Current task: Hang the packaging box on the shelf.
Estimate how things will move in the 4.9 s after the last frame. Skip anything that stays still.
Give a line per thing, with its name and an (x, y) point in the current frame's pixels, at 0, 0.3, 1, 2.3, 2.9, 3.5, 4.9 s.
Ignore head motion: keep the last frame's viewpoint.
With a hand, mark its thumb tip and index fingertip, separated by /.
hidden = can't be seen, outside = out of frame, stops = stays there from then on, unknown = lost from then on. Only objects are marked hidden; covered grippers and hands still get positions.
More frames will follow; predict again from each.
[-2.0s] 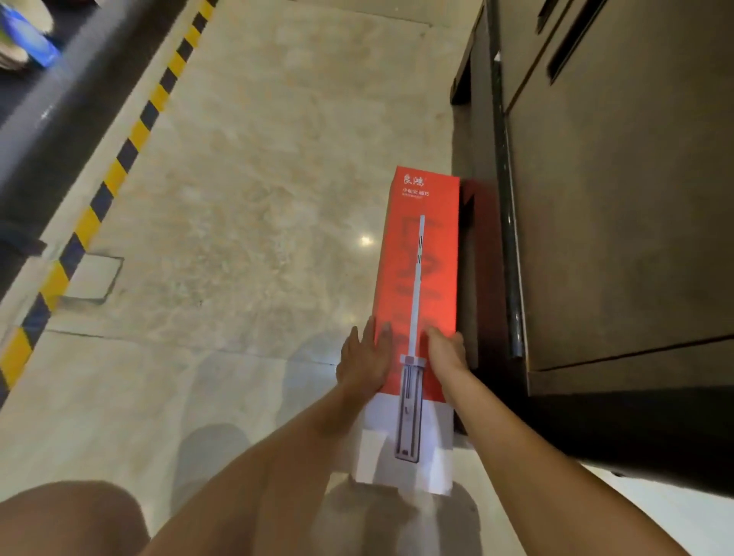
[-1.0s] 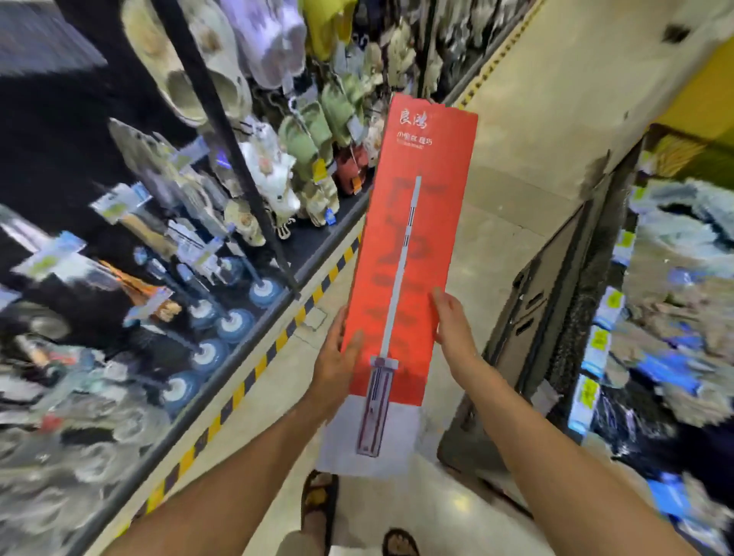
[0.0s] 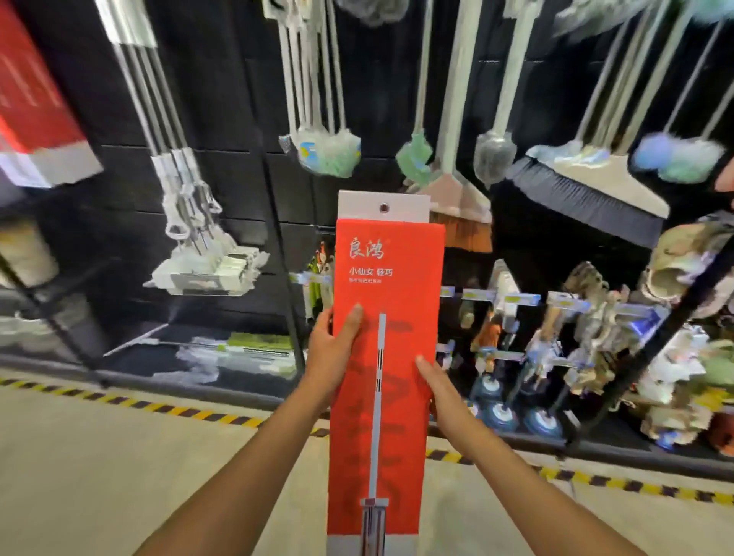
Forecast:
red and white mop packaging box: (380, 395) (67, 405) outside outside outside outside outside
left hand: (348, 304)/(342, 306) (118, 323)/(140, 314) outside outside outside outside outside
right hand: (398, 351)/(398, 340) (169, 255)/(227, 216) outside outside outside outside outside

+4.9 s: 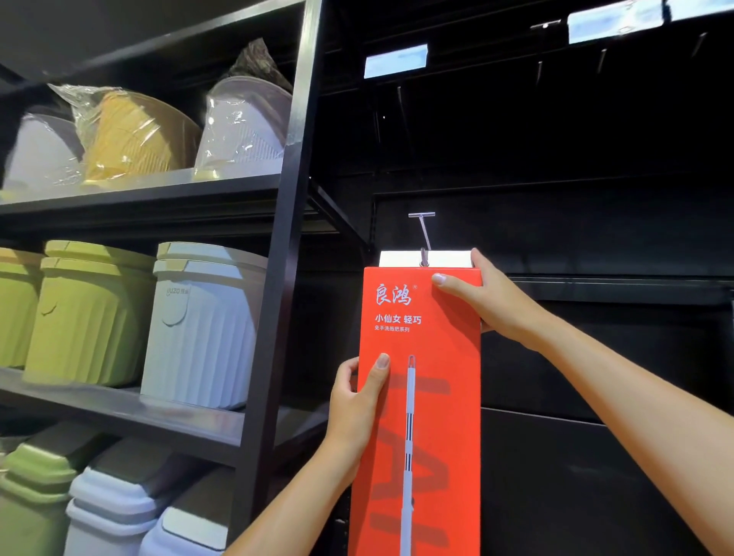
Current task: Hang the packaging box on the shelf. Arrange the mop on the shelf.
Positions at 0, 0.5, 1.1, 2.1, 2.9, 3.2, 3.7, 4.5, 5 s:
red and white mop packaging box: (415, 470) (411, 464) (407, 480) (411, 474) (407, 481) (412, 489) stops
left hand: (388, 356)/(382, 360) (380, 371)/(391, 375) (378, 469)/(389, 466) outside/(383, 535) outside outside outside outside outside
right hand: (434, 273)/(453, 274) (459, 331)/(461, 312) (475, 453)/(459, 435) (475, 552)/(455, 545) outside outside outside outside outside

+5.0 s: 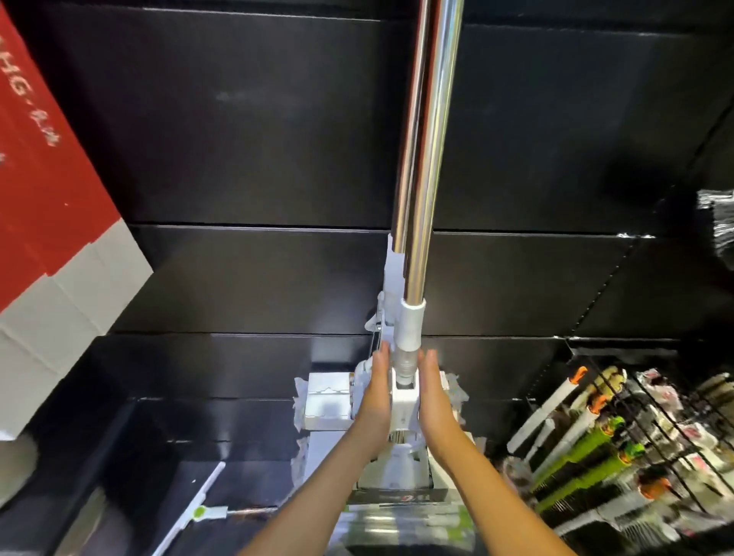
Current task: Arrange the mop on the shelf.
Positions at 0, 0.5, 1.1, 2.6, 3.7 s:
white flat mop with steel handle: (409, 321) (413, 321) (401, 325) (406, 339) (410, 313)
left hand: (408, 340)/(420, 348) (375, 336)/(383, 327) (383, 297)/(404, 306) (334, 480)/(335, 440) (329, 495)/(331, 454)
right hand: (410, 358)/(397, 351) (434, 331)/(409, 329) (411, 302)/(383, 310) (446, 477)/(434, 435) (431, 504)/(436, 461)

